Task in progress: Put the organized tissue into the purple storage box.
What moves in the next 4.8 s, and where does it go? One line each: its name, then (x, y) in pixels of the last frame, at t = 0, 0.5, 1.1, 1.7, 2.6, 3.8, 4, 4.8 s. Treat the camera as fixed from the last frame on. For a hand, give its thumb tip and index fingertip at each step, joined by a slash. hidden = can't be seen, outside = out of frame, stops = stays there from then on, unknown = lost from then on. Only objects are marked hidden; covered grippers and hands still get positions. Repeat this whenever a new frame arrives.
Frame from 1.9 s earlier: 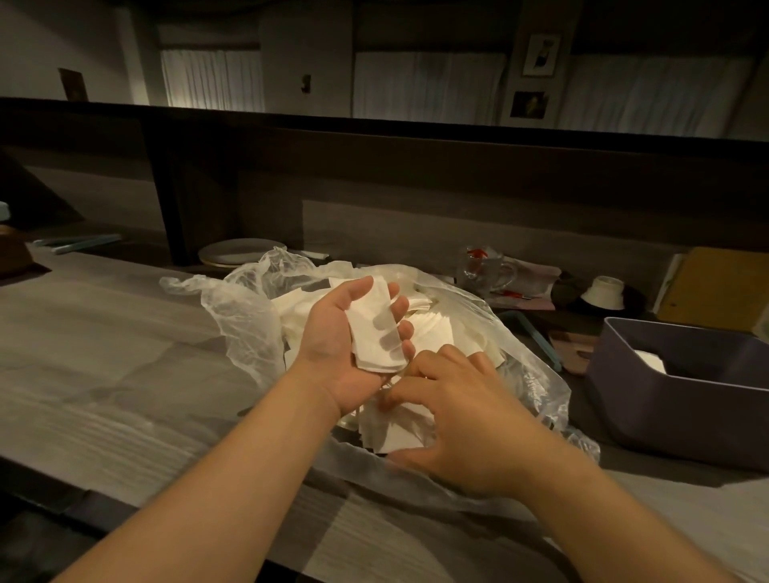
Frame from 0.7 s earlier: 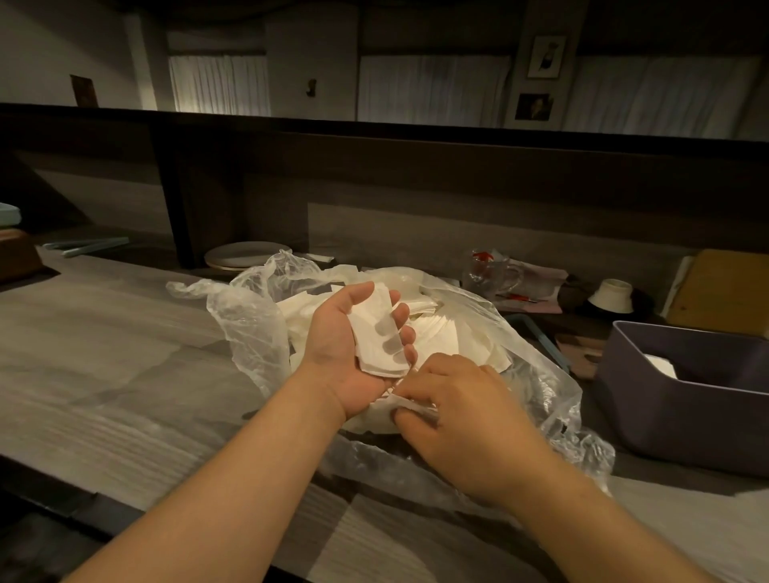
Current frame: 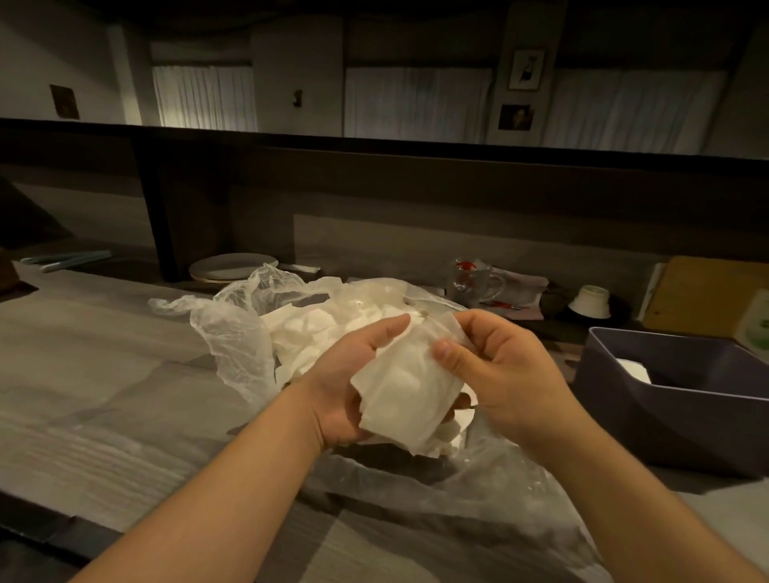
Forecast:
stack of folded white tissues: (390, 387) (402, 401) (409, 403) (415, 394) (422, 398) (370, 346) stops
left hand: (417, 317)/(453, 354) (439, 372)/(472, 368) (453, 390)/(476, 374) (452, 386)/(466, 361) (460, 364)/(487, 374) (371, 302)/(406, 305) stops
right hand: (432, 342)/(425, 326) (424, 345)/(430, 322) (420, 352)/(436, 342) (441, 328)/(447, 314) (440, 332)/(431, 308) (443, 433)/(411, 409) (439, 442)/(418, 413) (450, 410)/(420, 414)

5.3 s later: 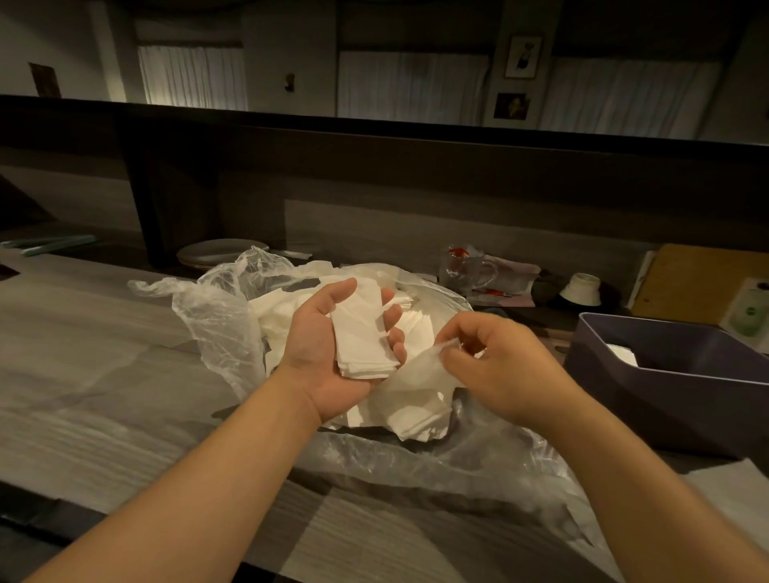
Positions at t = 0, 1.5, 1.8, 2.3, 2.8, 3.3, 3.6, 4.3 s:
stack of folded white tissues: (363, 332) (373, 343) (392, 369) (393, 370) (374, 351) (368, 339) stops
white tissue sheet: (415, 382) (424, 367) (408, 363) (397, 369) hidden hidden hidden hidden
left hand: (364, 285)/(400, 293) (386, 297)/(425, 313) (405, 292)/(455, 335) (419, 325)/(449, 335) (393, 303)/(424, 324) (382, 294)/(415, 309) (377, 290)/(410, 306) (381, 296)/(413, 308)
right hand: (437, 347)/(428, 348) (440, 344)/(426, 338) (431, 342)/(416, 337) (413, 340)/(416, 288) (458, 334)/(445, 325) (432, 354)/(438, 328) (415, 359)/(437, 320) (456, 336)/(455, 320)

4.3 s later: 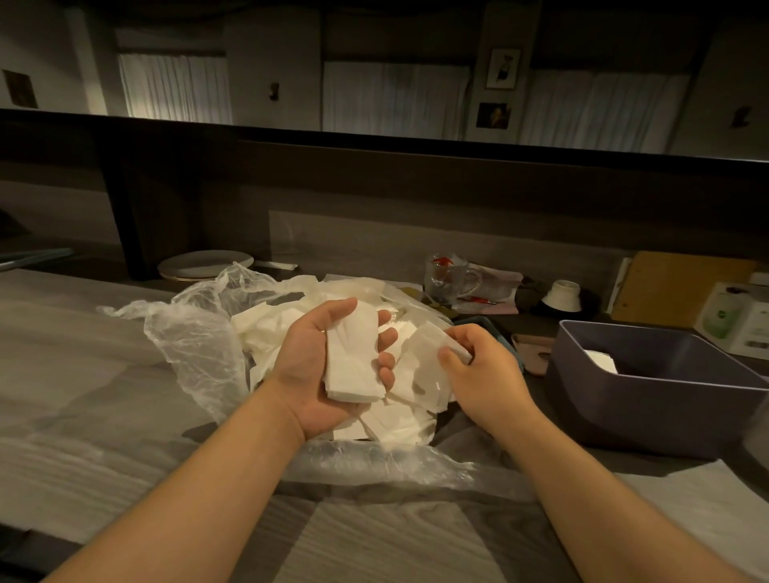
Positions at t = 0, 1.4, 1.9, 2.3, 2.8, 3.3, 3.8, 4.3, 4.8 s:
stack of folded white tissues: (354, 355) (374, 383) (382, 378) (375, 371) (352, 357) (351, 355) (350, 356) (375, 382) (365, 359)
white tissue sheet: (427, 367) (405, 385) (393, 376) hidden hidden hidden hidden hidden hidden
white tissue sheet: hidden hidden hidden hidden (411, 369) (409, 363) (432, 329) (404, 377) (378, 359)
left hand: (366, 308)/(398, 319) (400, 325)/(434, 345) (409, 330)/(431, 333) (401, 323)/(432, 334) (363, 309)/(388, 319) (360, 309)/(383, 319) (361, 313)/(386, 324) (391, 311)/(430, 339) (371, 300)/(408, 331)
right hand: (441, 345)/(440, 330) (414, 332)/(402, 336) (369, 414)/(401, 284) (390, 352)/(420, 277) (414, 352)/(411, 323) (404, 356)/(402, 331) (444, 310)/(443, 304) (407, 336)/(400, 327) (379, 383)/(390, 336)

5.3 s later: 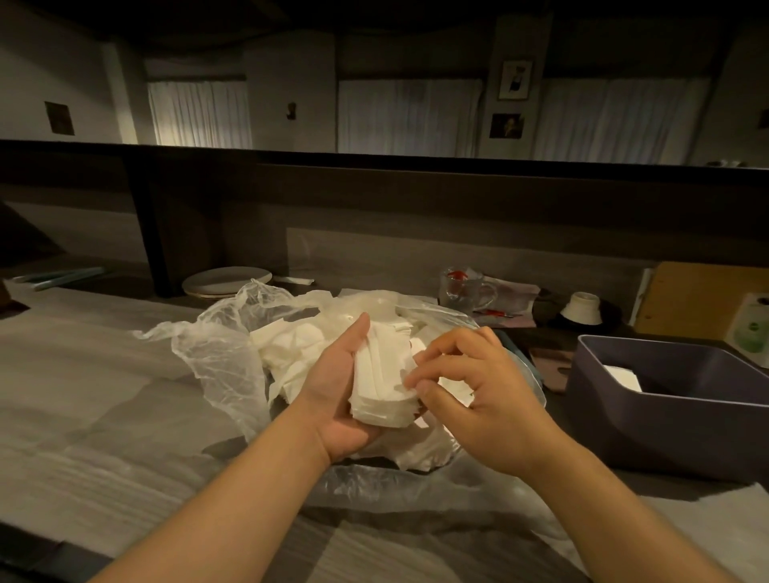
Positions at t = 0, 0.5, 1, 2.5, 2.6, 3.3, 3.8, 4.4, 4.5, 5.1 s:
stack of folded white tissues: (384, 376) (395, 374) (391, 378) (373, 368) (373, 368) (374, 370) (379, 374) (403, 402) (399, 389) (365, 357)
white tissue sheet: hidden hidden hidden (421, 432) (421, 432) (429, 437) (457, 400) (410, 401) hidden hidden
left hand: (373, 314)/(418, 346) (388, 314)/(445, 352) (396, 310)/(439, 351) (392, 327)/(415, 335) (391, 326)/(413, 332) (390, 329)/(412, 337) (398, 335)/(422, 342) (437, 356)/(465, 374) (429, 349)/(457, 370) (373, 314)/(400, 321)
right hand: (414, 378)/(402, 382) (398, 375)/(410, 384) (389, 383)/(397, 370) (428, 392)/(437, 368) (423, 400)/(437, 376) (417, 445)/(432, 448) (454, 363)/(445, 355) (430, 345)/(425, 323) (444, 340)/(441, 319) (392, 457)/(384, 409)

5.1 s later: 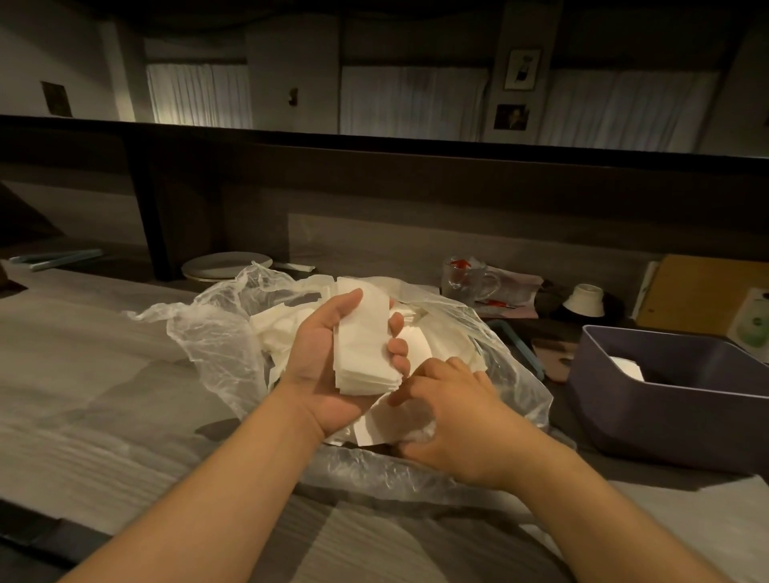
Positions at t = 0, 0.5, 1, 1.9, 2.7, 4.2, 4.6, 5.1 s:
stack of folded white tissues: (365, 340) (363, 343) (367, 347) (400, 371) (368, 344) (416, 359) (548, 388) (688, 498)
white tissue sheet: (392, 422) (396, 411) (411, 400) (406, 370) hidden hidden hidden hidden
white tissue sheet: hidden hidden hidden hidden (386, 418) (417, 354) hidden hidden
left hand: (374, 297)/(401, 305) (373, 300)/(399, 308) (378, 305)/(404, 316) (417, 299)/(449, 342) (371, 287)/(406, 308) (428, 347)/(446, 307) (585, 435)/(532, 345) (701, 544)/(665, 430)
right hand: (391, 440)/(383, 393) (430, 413)/(399, 401) (422, 402)/(416, 396) (445, 324)/(440, 326) (400, 416)/(381, 408) (397, 348)/(411, 347) (557, 435)/(566, 390) (703, 568)/(714, 417)

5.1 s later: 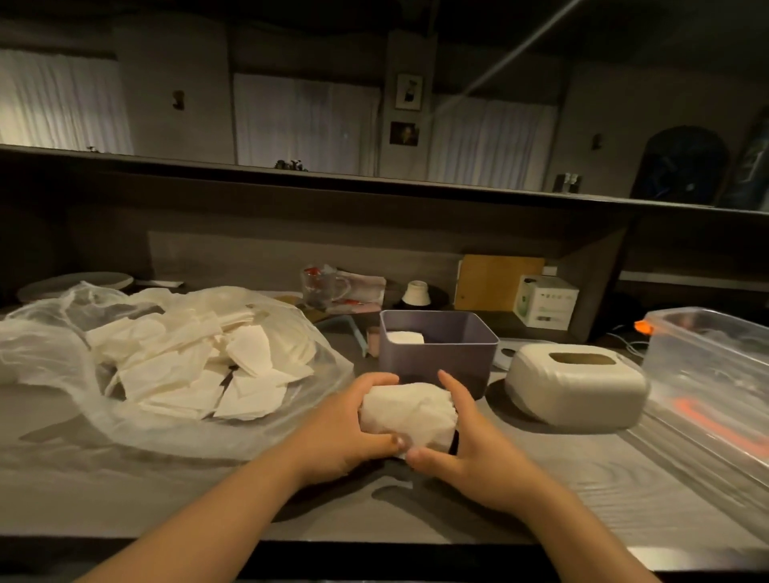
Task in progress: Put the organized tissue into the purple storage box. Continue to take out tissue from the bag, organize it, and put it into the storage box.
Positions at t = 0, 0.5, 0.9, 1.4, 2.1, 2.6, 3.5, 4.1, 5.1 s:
stack of folded white tissues: (408, 416) (413, 421) (430, 373) (468, 274) (451, 317) (454, 326) hidden hidden (437, 341)
left hand: (408, 441)/(402, 377) (410, 445)/(407, 392) (429, 386)/(418, 365) (449, 259)/(432, 264) (462, 322)/(439, 319) (455, 345)/(449, 347) (436, 336)/(437, 341) (336, 285)/(343, 304) (252, 325)/(264, 315)
right hand: (403, 453)/(436, 365) (420, 446)/(425, 401) (442, 385)/(442, 362) (474, 264)/(474, 257) (461, 302)/(471, 285) (467, 327)/(453, 331) (454, 340)/(443, 339) (374, 286)/(362, 286) (291, 371)/(307, 344)

